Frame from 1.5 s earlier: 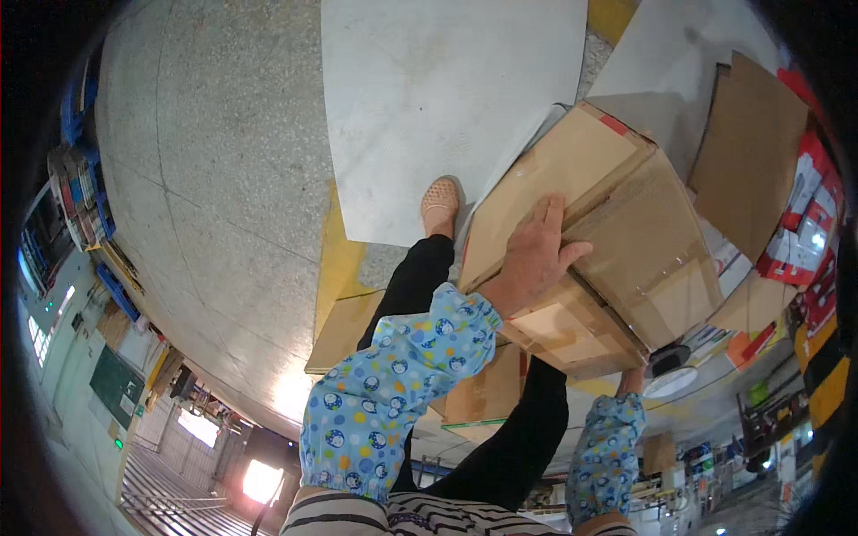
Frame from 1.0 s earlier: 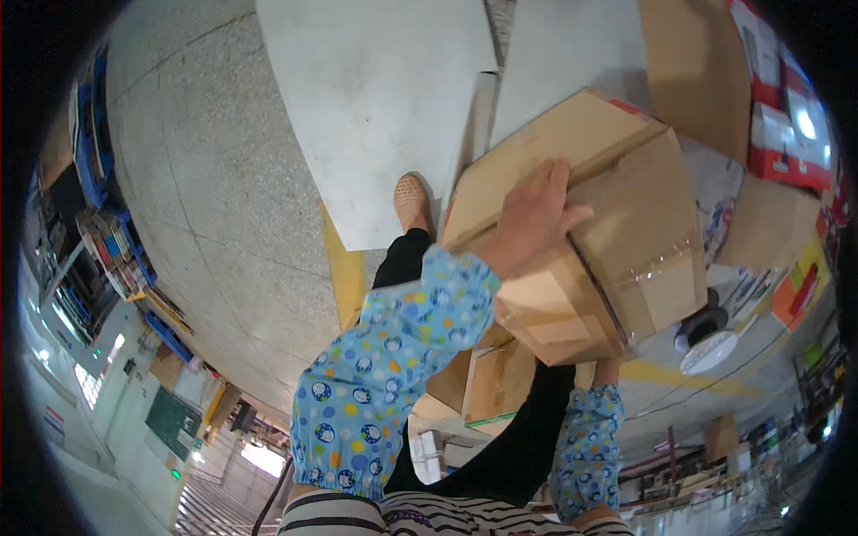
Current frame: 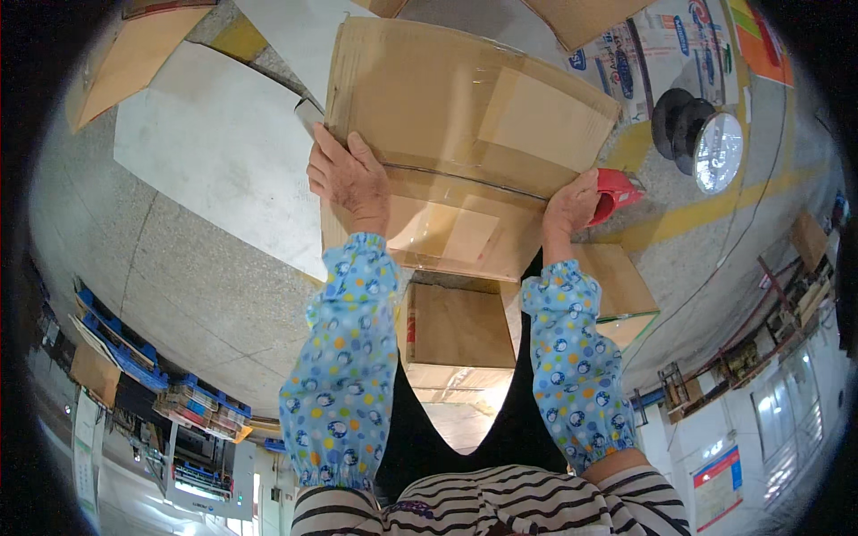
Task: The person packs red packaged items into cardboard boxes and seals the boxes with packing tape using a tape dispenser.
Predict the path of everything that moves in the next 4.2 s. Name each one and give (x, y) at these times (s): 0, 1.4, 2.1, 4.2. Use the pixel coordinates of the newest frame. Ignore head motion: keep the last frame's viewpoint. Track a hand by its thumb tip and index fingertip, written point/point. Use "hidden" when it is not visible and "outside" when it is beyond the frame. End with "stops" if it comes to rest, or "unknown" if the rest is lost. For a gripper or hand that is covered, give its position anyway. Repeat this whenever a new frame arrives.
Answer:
brown cardboard box with pale patches: (463, 161) (462, 140) (448, 158) (378, 173)
red tape dispenser: (611, 193) (623, 189) (605, 181) (451, 287)
left hand: (362, 133)/(320, 126) (386, 130)/(331, 133) (385, 124)/(324, 128) (419, 186)/(439, 187)
right hand: (591, 171)/(583, 174) (578, 182)/(586, 186) (561, 191)/(572, 194) (479, 354)/(483, 252)

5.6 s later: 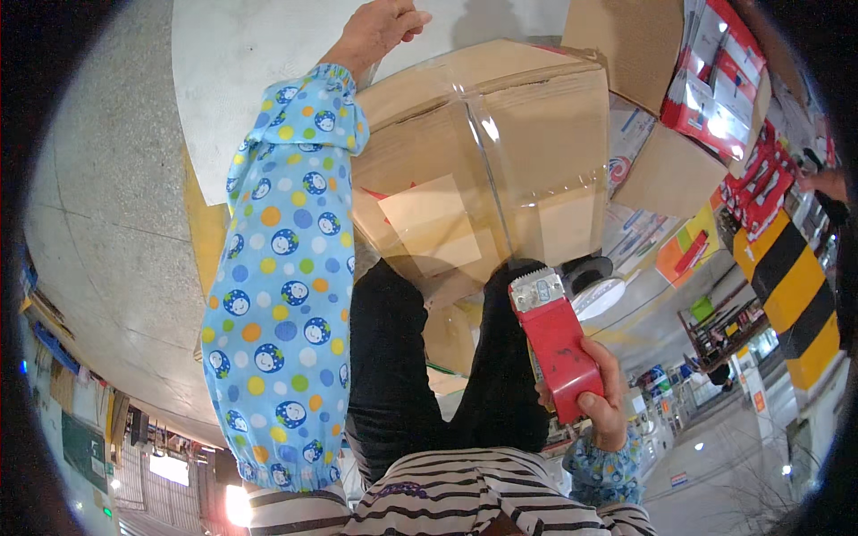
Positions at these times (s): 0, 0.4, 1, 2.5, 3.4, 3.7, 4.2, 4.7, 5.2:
brown cardboard box with pale patches: (483, 167) (483, 167) (491, 179) (463, 200) (478, 165) (475, 150) (432, 132) (473, 164) (459, 166)
red tape dispenser: (555, 343) (539, 321) (526, 287) (514, 317) (473, 259) (468, 245) (507, 300) (586, 236) (594, 192)
left hand: (430, 20)/(421, 28) (431, 67)/(414, 61) (494, 120)/(473, 78) (399, 64)/(416, 34) (454, 264)/(474, 250) (446, 255)/(466, 235) (428, 223)/(432, 204) (423, 268)/(404, 254) (403, 255)/(385, 240)
right hand: (584, 403)/(583, 336) (555, 364)/(558, 307) (539, 316)/(545, 267) (525, 343)/(522, 303) (466, 273)/(479, 241) (445, 252)/(464, 226) (513, 294)/(504, 282) (568, 229)/(567, 218) (578, 191)/(576, 182)

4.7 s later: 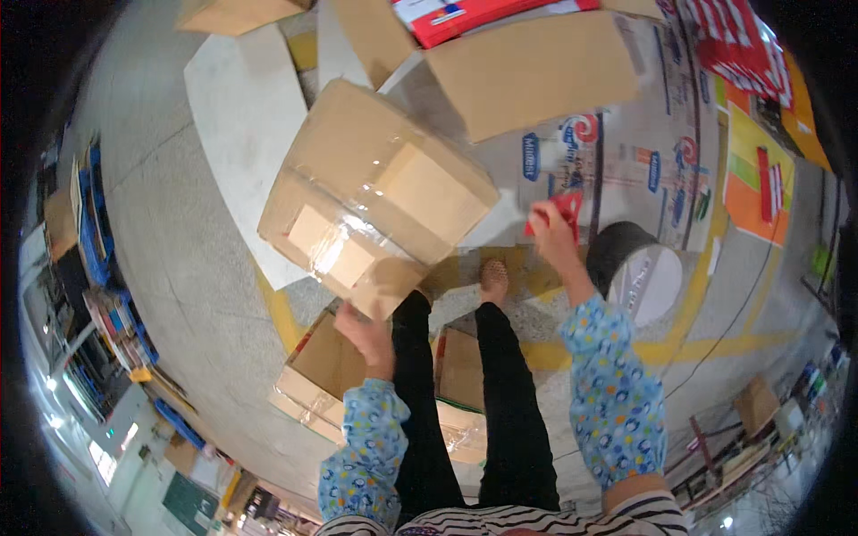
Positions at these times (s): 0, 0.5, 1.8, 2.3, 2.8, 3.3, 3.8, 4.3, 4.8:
brown cardboard box with pale patches: (373, 201) (359, 208) (366, 261) stops
red tape dispenser: (560, 214) (529, 162) (395, 389) (420, 399) (428, 401) (410, 404) (363, 394) (375, 359) (390, 346)
left hand: (380, 303)/(359, 295) (361, 296)/(357, 290) (403, 327)/(433, 328) (432, 339)/(454, 326) (446, 333)/(455, 329) (424, 341)/(428, 345) (311, 313)/(319, 316) (274, 274)/(281, 271) (275, 267)/(282, 267)
right hand: (528, 217)/(530, 208) (510, 172)/(511, 166) (406, 408)/(397, 360) (439, 435)/(418, 377) (442, 458)/(442, 375) (420, 463)/(419, 379) (349, 448)/(370, 354) (338, 418)/(385, 309) (363, 406)/(399, 302)

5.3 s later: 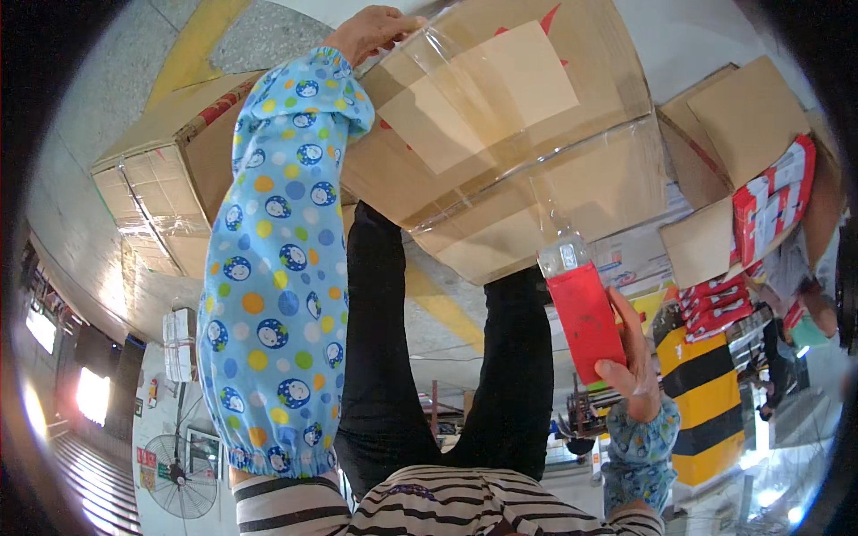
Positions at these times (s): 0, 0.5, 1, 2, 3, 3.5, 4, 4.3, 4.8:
brown cardboard box with pale patches: (507, 141) (502, 139) (480, 143) (478, 112) (457, 116) (450, 119) (412, 119) (445, 127) (596, 198)
red tape dispenser: (582, 312) (560, 274) (561, 286) (516, 225) (569, 225) (592, 142) (522, 206) (533, 238) (592, 295)
left hand: (416, 18)/(404, 32) (460, 95)/(461, 78) (488, 160)/(452, 93) (498, 230)/(523, 216) (510, 268)/(515, 248) (320, 151)/(314, 141) (290, 102)/(273, 94) (339, 141)/(306, 110) (666, 175)/(691, 144)
right hand: (601, 366)/(611, 289) (581, 322)/(582, 252) (579, 330)/(580, 268) (490, 240)/(505, 206) (567, 220)/(575, 205) (598, 134)/(585, 133) (530, 193)/(526, 192) (539, 232)/(539, 225) (612, 286)/(607, 278)

